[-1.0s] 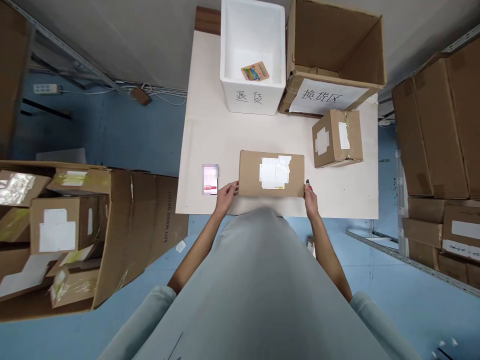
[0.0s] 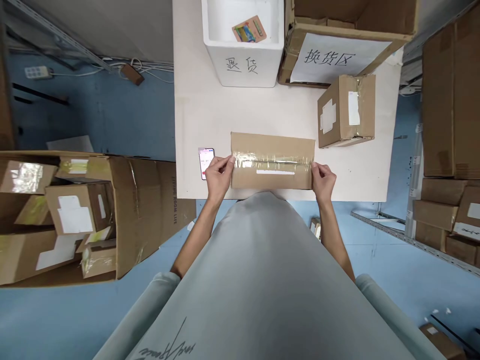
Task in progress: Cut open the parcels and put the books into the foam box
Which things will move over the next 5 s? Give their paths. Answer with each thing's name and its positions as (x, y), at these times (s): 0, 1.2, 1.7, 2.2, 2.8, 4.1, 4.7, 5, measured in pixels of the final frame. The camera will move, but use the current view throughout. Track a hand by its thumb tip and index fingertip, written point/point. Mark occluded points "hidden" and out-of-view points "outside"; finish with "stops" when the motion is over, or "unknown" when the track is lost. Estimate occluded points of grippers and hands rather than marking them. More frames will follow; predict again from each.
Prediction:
long taped cardboard parcel: (272, 162) (269, 167) (274, 164) (271, 160) (272, 154) (277, 159) (250, 157) (260, 158)
left hand: (233, 158)/(235, 162) (241, 182)/(240, 167) (241, 173)/(241, 164) (235, 157)/(241, 166) (241, 172)/(237, 168) (255, 166)/(248, 158) (208, 161)/(207, 160) (223, 161)/(219, 158)
right hand: (313, 162)/(308, 164) (295, 184)/(293, 175) (307, 171)/(302, 168) (308, 159)/(299, 165) (302, 171)/(303, 180) (309, 158)/(305, 164) (259, 161)/(258, 159) (289, 160)/(285, 161)

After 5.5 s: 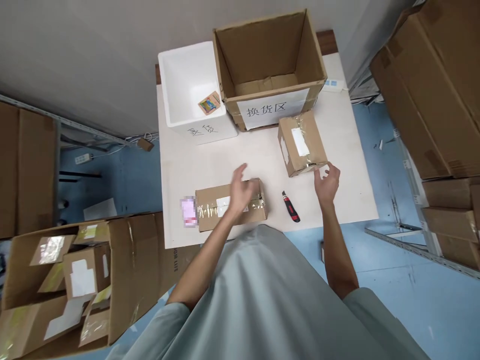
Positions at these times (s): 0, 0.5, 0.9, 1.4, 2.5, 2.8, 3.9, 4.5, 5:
small squarish cardboard parcel: (301, 144) (290, 146) (275, 139) stops
red and black utility knife: (290, 207) (290, 207) (290, 207) (286, 207) (211, 211) (208, 211) (279, 200) (280, 203) (266, 205)
left hand: (253, 181)/(247, 166) (290, 177)/(280, 162) (249, 178)/(242, 164) (203, 214)/(200, 205) (207, 216)/(209, 207) (207, 216)/(209, 208) (204, 213)/(206, 205) (250, 203)/(254, 194) (261, 200)/(264, 193)
right hand: (313, 168)/(323, 162) (305, 165)/(305, 161) (283, 179)/(295, 171) (283, 207)/(288, 202) (210, 214)/(218, 209) (210, 214)/(213, 210) (274, 199)/(275, 200) (279, 206)/(277, 202) (269, 210)/(271, 200)

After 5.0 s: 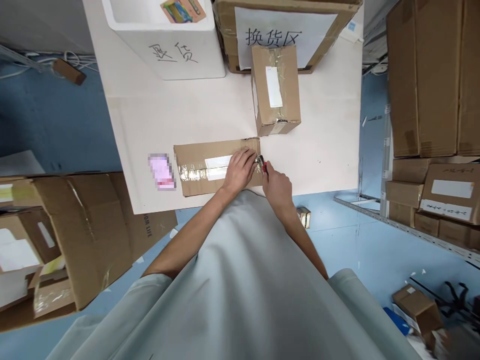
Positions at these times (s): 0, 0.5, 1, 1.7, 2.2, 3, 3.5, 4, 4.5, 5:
red and black utility knife: hidden (205, 200) (50, 227) hidden hidden hidden hidden (241, 161) (267, 166) (245, 176)
left hand: (257, 163)/(259, 156) (253, 161)/(260, 155) (184, 155)/(179, 138) (188, 159)/(188, 147) (187, 160)/(190, 147) (188, 167)/(187, 145) (192, 166)/(188, 143) (196, 176)/(190, 164) (190, 172)/(189, 161) (166, 177)/(171, 164)
right hand: (267, 174)/(268, 163) (264, 190)/(263, 184) (242, 192)/(240, 179) (181, 188)/(184, 173) (175, 193)/(183, 177) (225, 188)/(230, 172) (260, 179)/(261, 172) (265, 175)/(264, 169) (277, 174)/(279, 165) unknown

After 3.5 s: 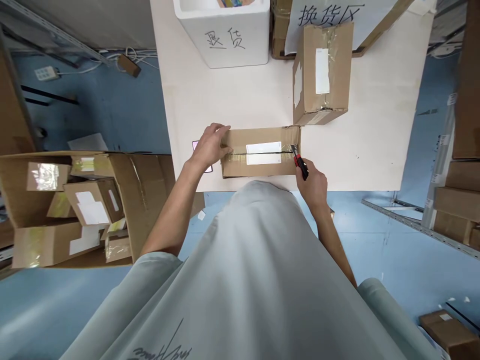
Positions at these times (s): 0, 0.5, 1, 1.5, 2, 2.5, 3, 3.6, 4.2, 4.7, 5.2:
long taped cardboard parcel: (260, 152) (260, 152) (260, 152) (251, 157) (240, 154) (264, 149) (268, 148) (263, 149) (260, 152) (256, 152) (252, 154)
red and black utility knife: hidden (391, 108) (322, 148) (310, 153) (310, 153) (310, 153) (315, 154) (323, 161) (316, 164) (289, 155) (296, 178)
left hand: (232, 150)/(230, 127) (235, 159)/(231, 147) (231, 155)/(231, 144) (210, 158)/(215, 146) (241, 157)/(239, 139) (242, 159)/(239, 139) (298, 157)/(297, 132) (292, 156)/(290, 135) (290, 157)/(293, 135) (290, 157)/(293, 134) (278, 160)/(284, 137)
right hand: (298, 167)/(298, 161) (303, 163)/(301, 157) (309, 165)/(311, 157) unknown

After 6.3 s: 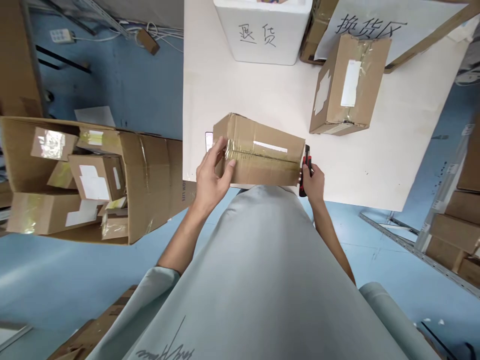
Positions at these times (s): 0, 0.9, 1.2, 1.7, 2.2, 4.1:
long taped cardboard parcel: (259, 151) (282, 159) (278, 158) (279, 158) (285, 161) (256, 158)
red and black utility knife: (305, 170) (263, 159) (259, 158) (271, 160) (329, 173) (305, 178)
left hand: (235, 163)/(226, 135) (251, 157)/(254, 151) (251, 157)/(254, 151) (252, 156)/(254, 151) (250, 160)/(251, 150) (258, 170)/(262, 139)
right hand: (308, 165)/(304, 169) (266, 164)/(267, 159) (267, 163)/(263, 158) (278, 163)/(277, 162) (340, 178)/(333, 175) (306, 173)/(298, 169)

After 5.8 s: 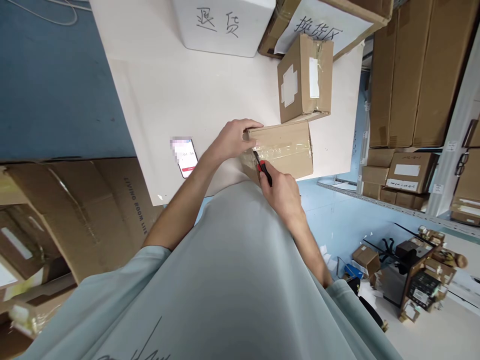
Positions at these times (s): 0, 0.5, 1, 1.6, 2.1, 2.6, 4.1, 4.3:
long taped cardboard parcel: (279, 152) (281, 154) (289, 154) (287, 151) (283, 155) (287, 151) (259, 154) (274, 155)
red and black utility knife: (263, 169) (265, 186) (295, 191) (280, 172) (311, 161) (336, 152) (328, 158) (328, 158)
left hand: (259, 144)/(266, 131) (263, 145)/(263, 129) (276, 149)/(266, 133) (272, 148)/(265, 133) (267, 149)/(261, 134) (273, 138)/(257, 122) (226, 164)/(222, 148) (239, 159)/(243, 157)
right hand: (264, 174)/(262, 166) (267, 198)/(265, 187) (292, 197)/(281, 183) (277, 177)/(271, 174) unknown

